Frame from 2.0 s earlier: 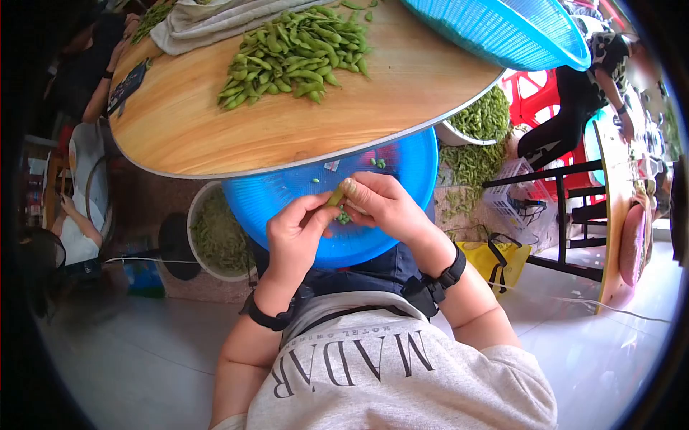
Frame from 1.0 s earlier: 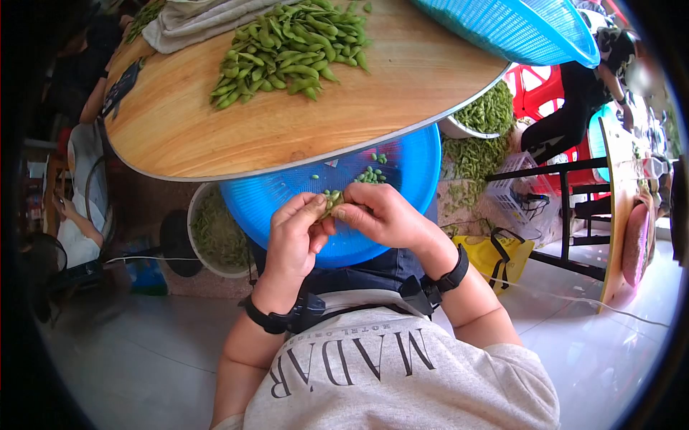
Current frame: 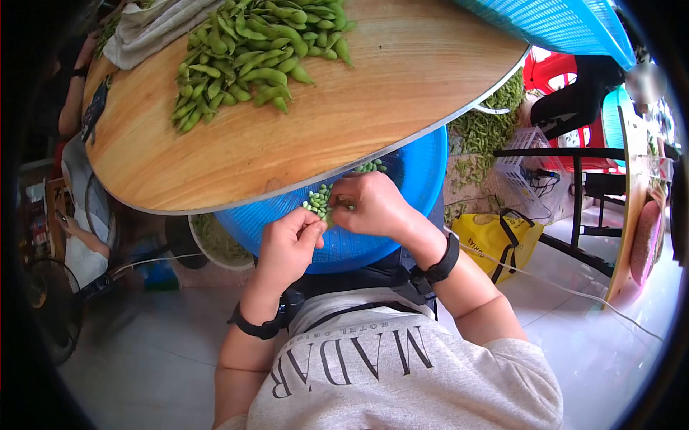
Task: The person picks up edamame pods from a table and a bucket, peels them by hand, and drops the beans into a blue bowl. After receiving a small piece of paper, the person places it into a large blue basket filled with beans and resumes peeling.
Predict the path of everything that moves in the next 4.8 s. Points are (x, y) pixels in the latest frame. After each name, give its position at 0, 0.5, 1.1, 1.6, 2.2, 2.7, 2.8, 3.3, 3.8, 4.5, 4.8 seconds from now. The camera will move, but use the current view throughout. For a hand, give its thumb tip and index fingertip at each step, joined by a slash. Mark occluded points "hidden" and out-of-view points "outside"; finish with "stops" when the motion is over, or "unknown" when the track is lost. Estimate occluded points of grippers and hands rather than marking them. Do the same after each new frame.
green edamame pod: (326, 218) (325, 227) (300, 242) hidden hidden hidden hidden hidden hidden hidden hidden
green edamame pod: (280, 104) (280, 104) (280, 104) (272, 104) (283, 234) (295, 248) (293, 248) (305, 231) (321, 239) (318, 209) hidden
left hand: (320, 221)/(320, 227) (326, 221)/(329, 232) (296, 242)/(300, 250) (200, 247)/(197, 239) (284, 261)/(281, 239) (291, 269)/(289, 250) (291, 267)/(289, 248) (284, 239)/(298, 243) (318, 247)/(323, 249) (313, 212)/(311, 211) (207, 253)/(201, 241)
right hand: (341, 211)/(336, 201) (329, 223)/(332, 214) (308, 244)/(306, 234) (283, 105)/(296, 98) (288, 238)/(296, 253) (284, 256)/(305, 264) (286, 255)/(306, 264) (308, 243)/(314, 248) (330, 247)/(330, 235) (307, 145)/(324, 128) (285, 123)/(303, 119)

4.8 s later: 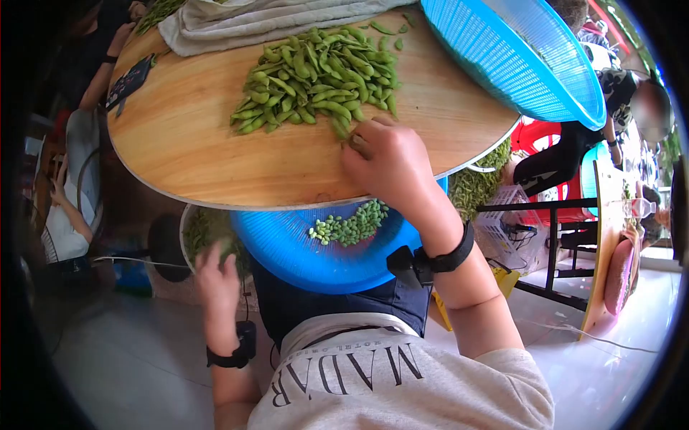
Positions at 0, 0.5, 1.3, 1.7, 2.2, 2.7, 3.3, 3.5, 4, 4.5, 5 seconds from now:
green edamame pod: (342, 131) (306, 250) (329, 257) (333, 245) (343, 244) (350, 263) (337, 254) (337, 256) (245, 244) hidden hidden
green edamame pod: hidden hidden hidden hidden hidden hidden hidden hidden hidden (312, 183) (334, 242)
left hand: (223, 255)/(219, 242) (313, 266)/(313, 245) (324, 266)/(323, 258) (327, 256)/(332, 253) (332, 251)/(336, 252) (346, 261)/(347, 265) (328, 242)/(331, 248) (329, 243)/(330, 249) (241, 246)/(238, 244) (294, 228)/(300, 201) (331, 255)/(325, 243)
right hand: (349, 149)/(362, 150) (335, 255)/(335, 262) (335, 253)/(336, 265) (341, 246)/(341, 256) (342, 265)/(347, 234) (358, 259)/(353, 250) (340, 260)/(344, 245) (345, 257)/(345, 247) (369, 198)/(368, 186) (333, 203)/(339, 211) (350, 232)/(342, 259)

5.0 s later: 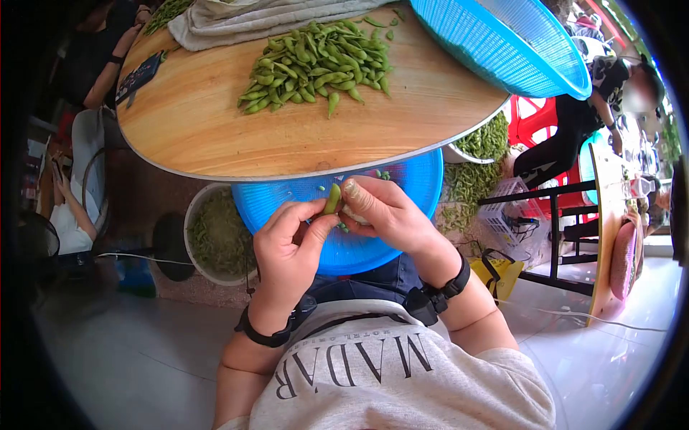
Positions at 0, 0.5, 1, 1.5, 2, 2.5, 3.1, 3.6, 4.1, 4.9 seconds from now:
green edamame pod: (333, 199) (333, 203) (335, 208) (340, 212) (349, 231) (339, 226) hidden hidden hidden hidden
green edamame pod: (333, 103) (333, 103) (333, 103) (333, 103) (333, 103) (333, 103) (333, 103) (312, 180) (326, 213) (328, 224)
left hand: (330, 215)/(325, 202) (330, 216)/(324, 209) (321, 204)/(329, 212) (330, 218)/(336, 212) (346, 236)/(343, 229) (334, 226)/(341, 226) (222, 233)/(212, 218) (303, 189)/(308, 172) (323, 223)/(322, 211) (323, 220)/(325, 225)
right hand: (347, 184)/(340, 216) (341, 194)/(341, 215) (349, 210)/(353, 200) (362, 208)/(356, 193) (357, 225)/(350, 218) (347, 230)/(349, 217) (347, 127)/(358, 119) (314, 190)/(314, 200) (342, 195)/(333, 228) (336, 230)/(347, 232)

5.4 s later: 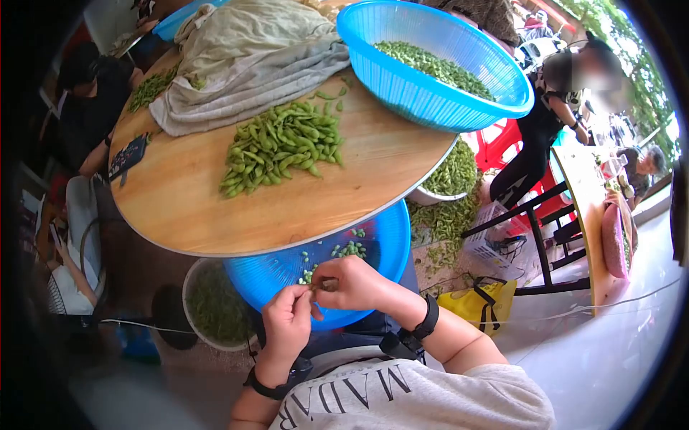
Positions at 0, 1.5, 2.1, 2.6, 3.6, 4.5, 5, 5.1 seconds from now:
green edamame pod: hidden (304, 265) (304, 270) (307, 258) (310, 280) (309, 283) (308, 279) (295, 280)
left hand: (307, 291)/(314, 293) (304, 277)/(301, 268) (301, 282)/(301, 277) (297, 263)/(302, 265) (304, 282)/(302, 280) (310, 290)/(303, 274) (306, 287)/(297, 272) (292, 291)/(285, 278)
right hand: (319, 297)/(321, 289) (310, 254)/(313, 276) (307, 262)/(314, 281) (311, 253)/(316, 269) (315, 282)/(313, 273) (318, 292)/(322, 280) (316, 282)/(314, 281) (314, 276)/(313, 272)

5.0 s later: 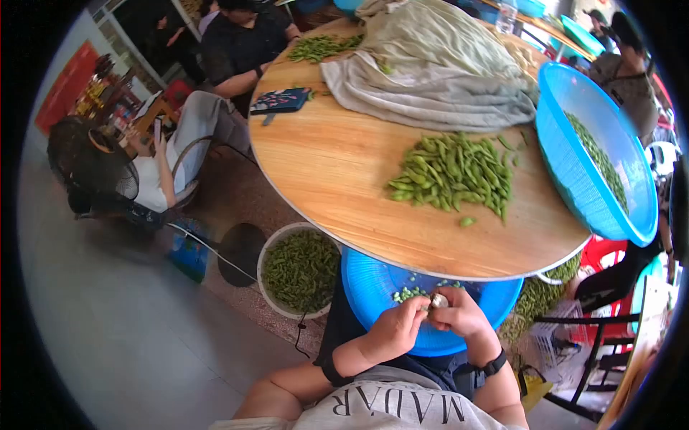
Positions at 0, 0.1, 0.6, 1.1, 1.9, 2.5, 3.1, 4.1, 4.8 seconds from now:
short green edamame pod: (467, 221) (467, 221) (466, 221) (426, 289) (421, 317) (421, 323) hidden hidden hidden
green edamame pod: hidden hidden hidden hidden hidden hidden hidden (445, 316) (432, 322)
left hand: (422, 315)/(424, 299) (407, 312)/(409, 298) (346, 282)/(347, 275) (432, 297)/(436, 283) (419, 322)/(420, 316) (416, 317)/(421, 324) (318, 286)/(311, 260) (440, 319)/(443, 310) (426, 320)/(429, 321)
right hand: (432, 314)/(429, 311) (430, 307)/(430, 303) (477, 227)/(479, 218) (446, 287)/(440, 296) (428, 311)/(426, 327) (421, 335)/(432, 319) (505, 234)/(515, 237) (459, 304)/(441, 321) (437, 321)/(437, 332)

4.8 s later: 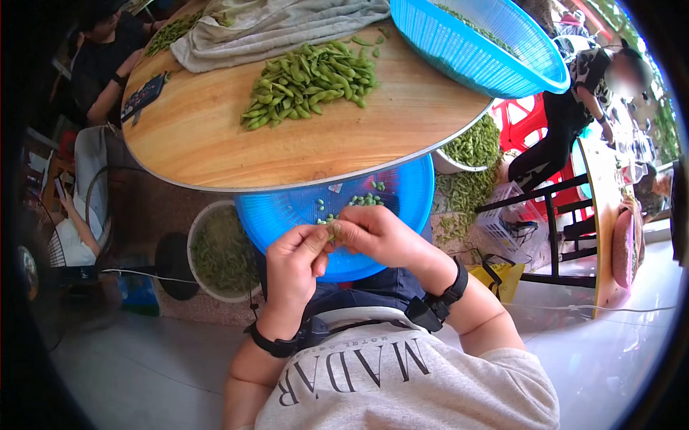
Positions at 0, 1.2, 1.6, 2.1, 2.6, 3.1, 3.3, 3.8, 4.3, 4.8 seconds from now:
green edamame pod: hidden hidden (351, 127) (337, 215) (340, 224) (334, 221) (331, 222) (334, 222) (333, 222) (299, 224)
left hand: (323, 231)/(328, 232) (223, 236)/(218, 228) (276, 210)/(279, 201) (335, 228)/(334, 219) (339, 237)/(336, 230) (327, 224)/(336, 232) (321, 216)/(331, 225) (327, 230)/(332, 227) (327, 211)/(329, 225) (287, 229)/(290, 231)
right hand: (332, 227)/(344, 241) (363, 143)/(368, 131) (365, 133)/(369, 122) (353, 201)/(347, 227) (347, 211)/(343, 236) (338, 226)/(343, 233) (336, 230)/(344, 230) (354, 217)/(347, 200) (337, 224)/(338, 215) (343, 209)/(337, 196)

